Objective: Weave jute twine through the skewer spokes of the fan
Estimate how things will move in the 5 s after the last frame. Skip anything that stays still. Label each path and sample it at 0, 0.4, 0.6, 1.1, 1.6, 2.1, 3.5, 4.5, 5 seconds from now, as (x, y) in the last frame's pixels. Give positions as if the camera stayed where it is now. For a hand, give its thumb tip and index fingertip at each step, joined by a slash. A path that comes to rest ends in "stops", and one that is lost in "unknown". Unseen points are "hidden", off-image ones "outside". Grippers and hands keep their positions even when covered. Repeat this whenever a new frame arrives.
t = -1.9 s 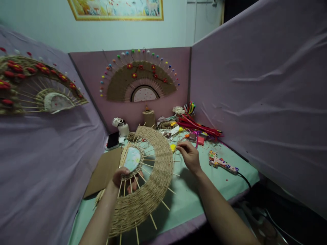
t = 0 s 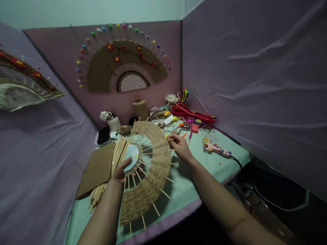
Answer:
small jute twine ball with loose strand: (168, 137) (171, 135) (173, 134) (174, 134) (171, 136) (171, 136) (171, 135) (171, 135) (168, 137)
right hand: (167, 138)/(167, 142) (172, 135)/(171, 137) (174, 134)/(174, 136) (176, 133)/(176, 136) (172, 135)/(172, 138) (172, 136)/(172, 138) (172, 135)/(172, 138) (171, 136)/(172, 137) (168, 139)/(167, 140)

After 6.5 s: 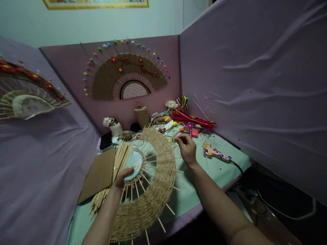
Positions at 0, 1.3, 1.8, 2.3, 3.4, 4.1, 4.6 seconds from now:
woven jute fan with skewer spokes: (147, 181) (157, 183) (160, 188) stops
small jute twine ball with loose strand: (174, 138) (173, 138) (166, 143) (167, 142) (160, 135) (173, 140) (172, 139)
left hand: (133, 169)/(142, 171) (140, 176)/(152, 170) (139, 153)/(147, 151) (140, 147)/(153, 141) (141, 150)/(150, 146) (142, 150)/(152, 143) (144, 151)/(155, 145)
right hand: (176, 138)/(178, 139) (172, 139)/(171, 139) (166, 144)/(165, 145) (165, 145)/(165, 144) (160, 141)/(159, 140) (161, 141)/(158, 136) (152, 136)/(149, 133)

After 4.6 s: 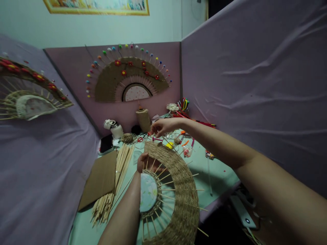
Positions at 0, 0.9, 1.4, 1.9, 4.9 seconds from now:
small jute twine ball with loose strand: (177, 141) (152, 138) (156, 135) (177, 150) (143, 136)
left hand: (149, 154)/(159, 148) (142, 149)/(157, 145) stops
right hand: (157, 138)/(153, 135) (153, 142)/(151, 141) (156, 134)/(157, 136) (178, 153)/(177, 153) (142, 135)/(142, 140)

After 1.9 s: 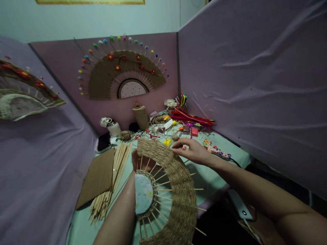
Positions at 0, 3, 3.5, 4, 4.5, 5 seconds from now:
small jute twine ball with loose strand: (173, 147) (138, 134) (147, 135) (147, 134) (159, 136) (161, 140)
right hand: (174, 151)/(173, 150) (137, 133)/(137, 137) (147, 140)/(146, 141) (148, 138)/(148, 140) (162, 139)/(160, 137) (159, 142)/(163, 143)

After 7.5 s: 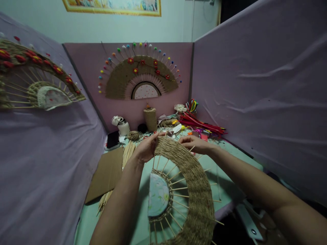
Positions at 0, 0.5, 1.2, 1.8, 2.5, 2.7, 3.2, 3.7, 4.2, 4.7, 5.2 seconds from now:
woven jute fan with skewer spokes: (181, 191) (179, 193) (178, 193) (177, 195) (171, 193) (171, 192) (165, 187) (165, 186) (171, 178) (168, 171) (160, 168)
small jute twine ball with loose strand: (180, 143) (189, 146) (191, 148) (191, 150) (191, 149) (193, 151) (189, 155) (191, 152) (189, 150) (192, 146) (194, 169)
left hand: (161, 133)/(167, 133) (165, 140)/(168, 138) (162, 140)/(167, 136) (155, 143)/(166, 135) (149, 142)/(159, 134) (148, 141)/(155, 135) (141, 135)/(147, 133) (138, 133)/(147, 132) (149, 147)/(156, 149) (151, 159)/(149, 157) (141, 156)/(140, 153)
right hand: (180, 146)/(179, 148) (185, 143)/(181, 144) (197, 150)/(194, 151) (194, 158)/(190, 158) (197, 160)/(191, 159) (200, 157)/(193, 155) (191, 158)/(187, 155) (182, 160)/(185, 166) (189, 149)/(191, 158) (191, 146)/(190, 152) (195, 146)/(190, 150)

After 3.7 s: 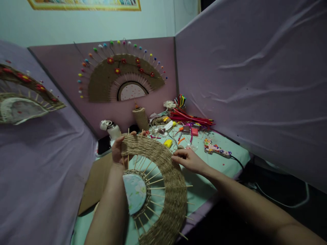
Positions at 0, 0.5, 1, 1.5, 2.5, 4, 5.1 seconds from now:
woven jute fan with skewer spokes: (156, 185) (163, 176) (159, 170) (151, 168) (149, 170) (141, 162) (127, 151)
small jute twine ball with loose strand: (180, 148) (178, 147) (179, 142) (184, 164) (181, 174) (178, 171) (180, 192)
left hand: (124, 136)/(134, 134) (139, 148)/(146, 150) (141, 160)/(139, 159) (131, 159)/(129, 156) (128, 159)/(128, 156) (119, 158)/(120, 155) (111, 159)/(111, 156)
right hand: (171, 157)/(175, 162) (177, 146)/(180, 153) (178, 142)/(178, 149) (182, 142)/(178, 146) (183, 147)/(179, 144) (177, 157)/(174, 158) (169, 163)/(168, 164)

